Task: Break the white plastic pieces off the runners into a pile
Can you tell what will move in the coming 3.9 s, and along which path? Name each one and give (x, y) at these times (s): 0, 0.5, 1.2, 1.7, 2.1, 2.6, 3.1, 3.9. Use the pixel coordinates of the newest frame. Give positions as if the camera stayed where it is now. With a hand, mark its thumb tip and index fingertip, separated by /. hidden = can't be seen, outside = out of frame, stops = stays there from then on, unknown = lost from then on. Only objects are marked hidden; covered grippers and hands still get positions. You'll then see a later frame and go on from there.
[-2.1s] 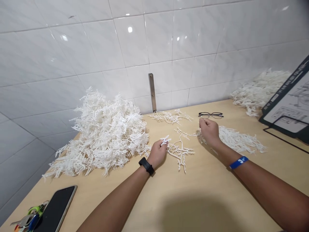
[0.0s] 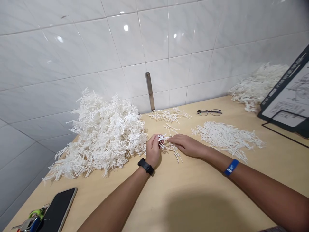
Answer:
bare white plastic runner: (169, 146) (182, 125) (156, 113) hidden hidden hidden hidden hidden
white plastic runner with attached pieces: hidden hidden hidden (135, 138) (142, 115) (166, 38) (175, 108) (179, 139)
left hand: (158, 137)/(163, 140) (166, 141)/(171, 143) (169, 144)/(176, 146) (169, 144)/(173, 146) (157, 139)/(153, 130) (156, 139)/(150, 129) (155, 136)/(149, 129) (154, 136)/(156, 132)
right hand: (176, 145)/(166, 142) (185, 117)/(184, 120) (157, 108)/(157, 110) (136, 138)/(139, 141) unknown

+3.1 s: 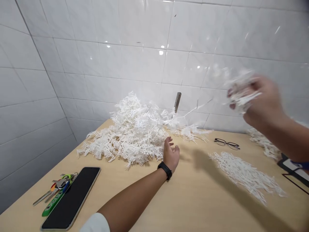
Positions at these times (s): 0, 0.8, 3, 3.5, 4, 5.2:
white plastic runner with attached pieces: (211, 128) (196, 158) (195, 165) (195, 165) (184, 167) (187, 180)
left hand: (177, 147)/(171, 138) (179, 145)/(182, 143) (189, 172)/(189, 169) (186, 175)/(186, 168) (187, 156)/(188, 159) (194, 159)/(194, 162)

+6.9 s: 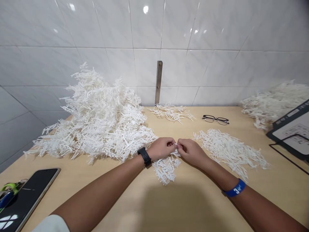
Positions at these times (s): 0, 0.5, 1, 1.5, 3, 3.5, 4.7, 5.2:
left hand: (177, 147)/(175, 150) (176, 147)/(174, 148) (174, 146)/(176, 143) (174, 148)/(177, 146) (174, 146)/(175, 145) (174, 148)/(176, 147) (175, 144)/(172, 153) (175, 146)/(171, 153)
right hand: (179, 147)/(183, 151) (190, 141)/(194, 146) (176, 145)/(176, 147) (178, 148)/(178, 152) (178, 146)/(176, 149) (179, 149)/(181, 151) stops

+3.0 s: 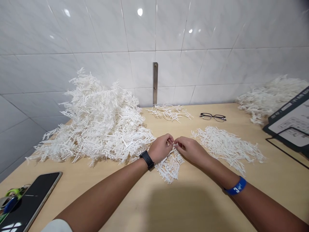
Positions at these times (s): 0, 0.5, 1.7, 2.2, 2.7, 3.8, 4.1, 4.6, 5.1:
left hand: (172, 145)/(173, 143) (173, 147)/(175, 146) (174, 143)/(171, 151) (173, 145)/(170, 152) (172, 144)/(170, 152) (173, 142)/(171, 149) (174, 142)/(171, 149) (173, 145)/(169, 153) (171, 148)/(168, 153)
right hand: (176, 145)/(175, 147) (177, 147)/(180, 149) (177, 146)/(182, 151) (177, 147)/(181, 151) (178, 145)/(181, 149) (177, 141)/(178, 138) (178, 142)/(177, 142) (178, 143)/(180, 149) (181, 142)/(183, 147)

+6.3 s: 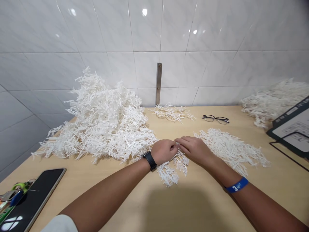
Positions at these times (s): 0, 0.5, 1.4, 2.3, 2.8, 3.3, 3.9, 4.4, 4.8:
right hand: (180, 144)/(176, 145) (180, 141)/(184, 150) (181, 144)/(180, 148) (185, 136)/(189, 144) (181, 143)/(183, 150) (182, 143)/(187, 150) (183, 141)/(187, 147) (196, 134)/(201, 142) (188, 137)/(186, 140)

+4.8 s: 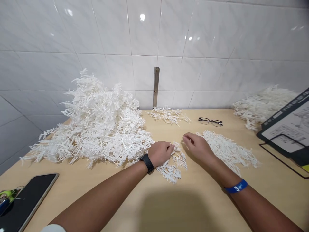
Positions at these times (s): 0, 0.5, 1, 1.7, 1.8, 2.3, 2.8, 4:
right hand: (184, 139)/(183, 143) (182, 145)/(185, 150) (191, 137)/(194, 143) (175, 147)/(176, 152) (174, 148)/(176, 152) (180, 147)/(183, 153) (192, 136)/(195, 144) (180, 146)/(184, 152)

